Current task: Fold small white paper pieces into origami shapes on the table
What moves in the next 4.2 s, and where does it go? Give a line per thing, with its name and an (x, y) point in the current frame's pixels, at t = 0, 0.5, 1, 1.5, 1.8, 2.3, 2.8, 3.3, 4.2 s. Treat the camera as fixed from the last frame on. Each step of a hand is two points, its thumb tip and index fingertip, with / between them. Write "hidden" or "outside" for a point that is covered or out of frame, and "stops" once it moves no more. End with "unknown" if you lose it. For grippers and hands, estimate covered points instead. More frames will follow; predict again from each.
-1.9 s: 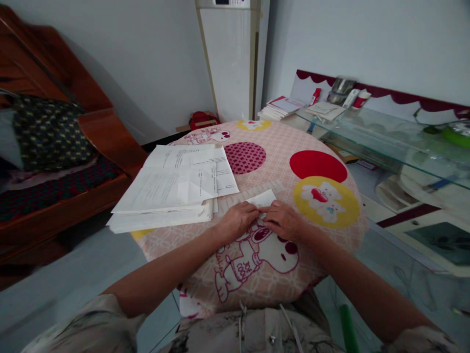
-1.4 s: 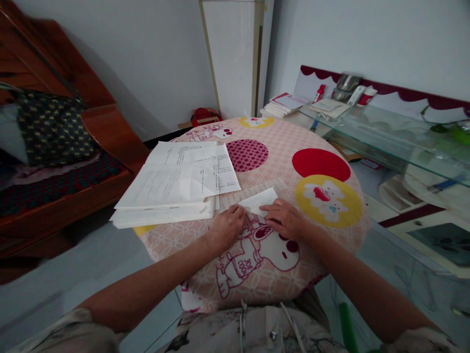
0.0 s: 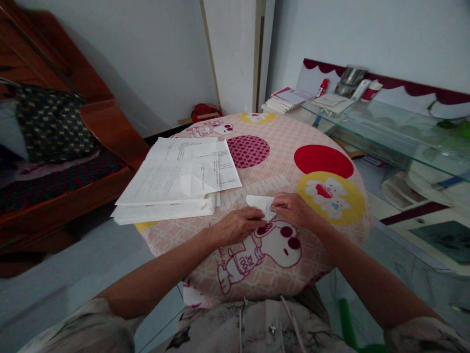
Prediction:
right hand: (273, 209)/(273, 214) (268, 206)/(269, 211) (272, 205)/(266, 200) (272, 204)/(266, 199) (270, 209)/(266, 199) (280, 208)/(276, 194) (276, 200)/(271, 194) (275, 199)/(270, 197) (280, 202)/(275, 206)

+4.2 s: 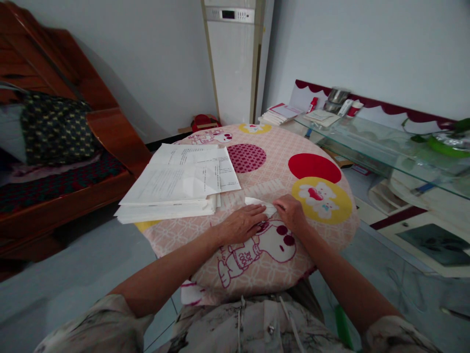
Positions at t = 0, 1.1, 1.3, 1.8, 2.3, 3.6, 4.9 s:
right hand: (276, 203)/(272, 208) (275, 202)/(269, 200) (287, 200)/(279, 200) (285, 201)/(278, 202) (272, 202)/(268, 202) (268, 211)/(263, 214) (265, 217)/(261, 217)

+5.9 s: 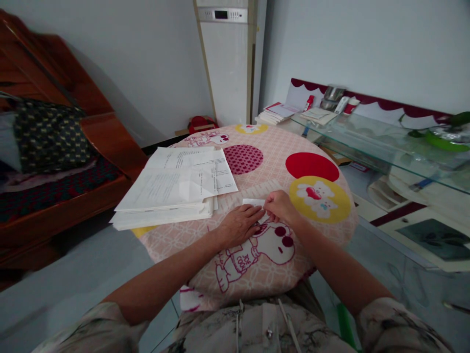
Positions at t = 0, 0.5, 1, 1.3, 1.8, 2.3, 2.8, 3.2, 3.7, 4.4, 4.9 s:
small folded white paper: (260, 206) (263, 208) (258, 205) (258, 209) (259, 208) (260, 207) (253, 185) (259, 205) (260, 213) (258, 217) (259, 218)
left hand: (259, 229)/(265, 213) (259, 228)/(265, 214) (259, 228)/(265, 214) (257, 226)/(256, 212) (248, 206)/(249, 194) (250, 205)/(250, 202) (257, 205)/(256, 186) (251, 201)/(252, 185) (253, 209)/(256, 204) (248, 208)/(249, 213) (250, 214)/(245, 218)
right hand: (266, 209)/(265, 209) (277, 210)/(276, 209) (266, 207)/(264, 207) (268, 208)/(265, 207) (275, 210)/(275, 204) (274, 204)/(278, 203) (259, 194)/(251, 199) (268, 205)/(263, 204) (268, 207)/(267, 206) (270, 214)/(268, 217) (273, 217)/(268, 220)

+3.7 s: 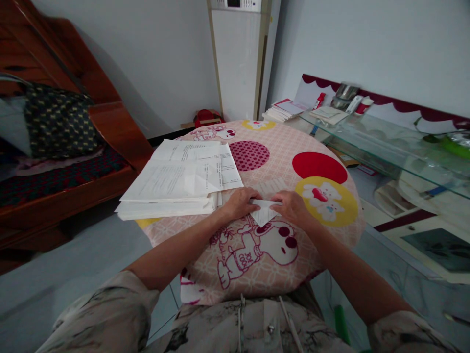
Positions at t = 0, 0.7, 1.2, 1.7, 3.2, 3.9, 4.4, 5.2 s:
left hand: (257, 207)/(260, 202) (252, 206)/(252, 211) (254, 212)/(248, 216) (258, 214)/(258, 210) (254, 208)/(257, 211) (261, 207)/(261, 210) (260, 208)/(262, 211) (255, 206)/(258, 208)
right hand: (273, 206)/(271, 205) (274, 213)/(272, 216) (277, 216)/(271, 219) (270, 210)/(269, 209) (272, 206)/(272, 212) (270, 207)/(269, 210) (275, 207)/(273, 210) (271, 204)/(272, 209)

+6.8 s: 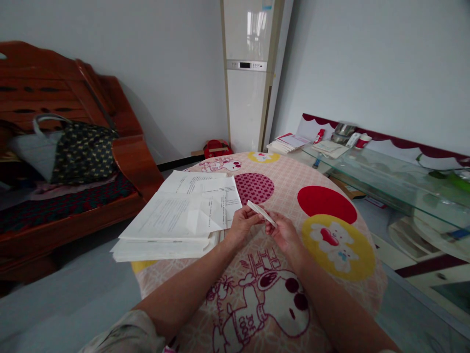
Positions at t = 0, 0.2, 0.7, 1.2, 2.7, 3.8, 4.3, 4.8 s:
small folded white paper: (261, 213) (259, 212) (261, 214) (263, 215) (261, 223) (262, 222) stops
left hand: (265, 215)/(264, 210) (261, 212)/(260, 211) (262, 211)/(259, 214) (265, 215)/(264, 216) (265, 223)/(263, 226) (263, 212)/(261, 220) (260, 214)/(261, 222) (261, 209)/(270, 214)

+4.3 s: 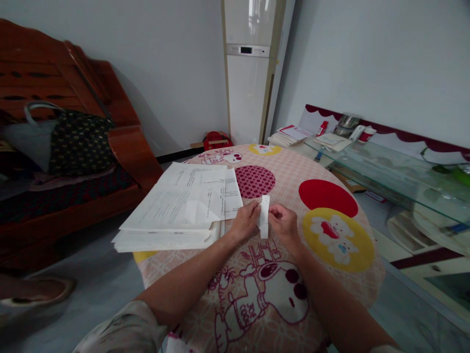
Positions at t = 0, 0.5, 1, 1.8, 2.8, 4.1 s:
small folded white paper: (264, 217) (266, 216) (268, 221) (268, 222) (266, 222) (268, 227)
left hand: (261, 206)/(261, 214) (262, 202)/(271, 207) (268, 210)/(264, 215) (268, 210)/(264, 215) (267, 212)/(260, 218) (268, 216)/(265, 216)

